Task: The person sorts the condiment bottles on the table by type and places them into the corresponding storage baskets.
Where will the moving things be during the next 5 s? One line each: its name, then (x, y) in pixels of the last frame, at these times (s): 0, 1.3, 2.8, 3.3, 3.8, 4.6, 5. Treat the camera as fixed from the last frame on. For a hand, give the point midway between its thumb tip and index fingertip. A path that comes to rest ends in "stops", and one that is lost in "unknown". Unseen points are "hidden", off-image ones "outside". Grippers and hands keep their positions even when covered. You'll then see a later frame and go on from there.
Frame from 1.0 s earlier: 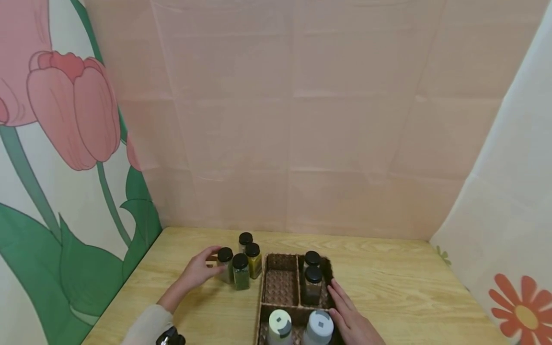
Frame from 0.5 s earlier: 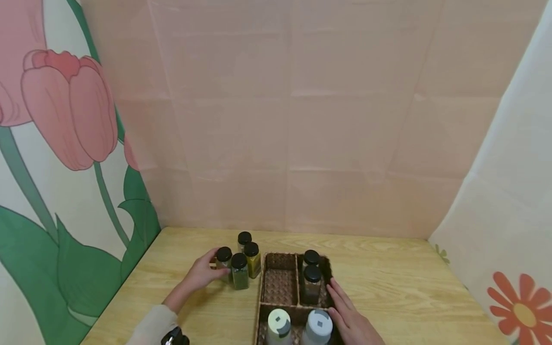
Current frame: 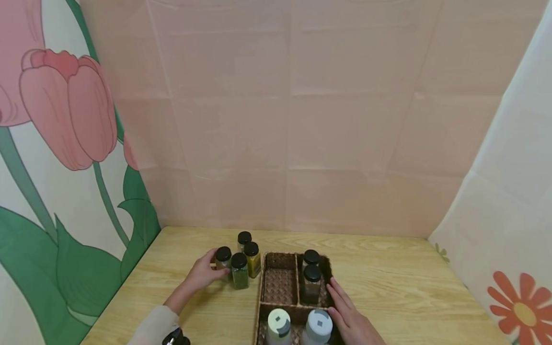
beige spice jar with black lid: (224, 264) (221, 262) (222, 243) (230, 242) (240, 243) (258, 244) (269, 247)
left hand: (241, 260) (238, 257) (240, 237) (248, 236) (258, 236) (278, 239) (288, 243)

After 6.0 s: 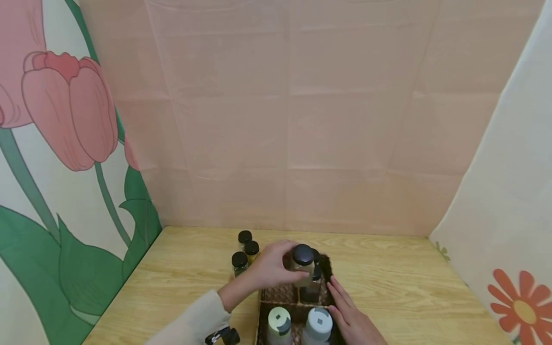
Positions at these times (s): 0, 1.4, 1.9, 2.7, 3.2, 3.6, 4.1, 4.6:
beige spice jar with black lid: (302, 265) (317, 285) (317, 289) stops
left hand: (323, 263) (338, 284) (337, 289) (335, 289) (336, 293) stops

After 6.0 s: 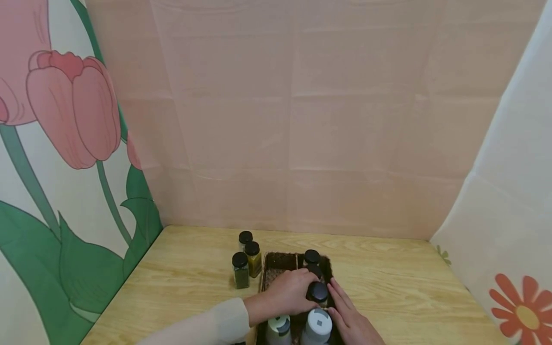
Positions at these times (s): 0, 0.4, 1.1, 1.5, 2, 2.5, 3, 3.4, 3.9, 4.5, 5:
left hand: (335, 297) (332, 295) (325, 288) (314, 277) (302, 267) (282, 258) (264, 255) (258, 255) (255, 259) (257, 262) (258, 264)

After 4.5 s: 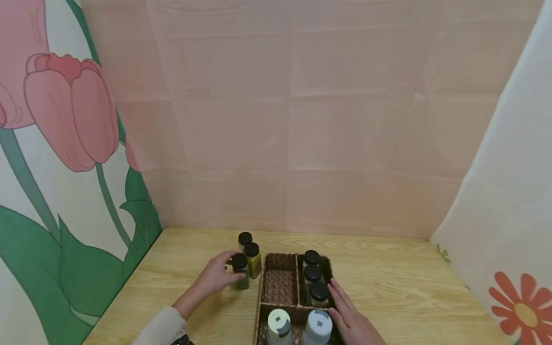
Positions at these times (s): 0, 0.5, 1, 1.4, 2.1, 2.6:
green herb jar with black lid: (241, 272) (240, 271) (239, 270) (237, 263) (252, 256) (263, 253)
left hand: (257, 263) (258, 265) (256, 263) (256, 256) (269, 248) (281, 249)

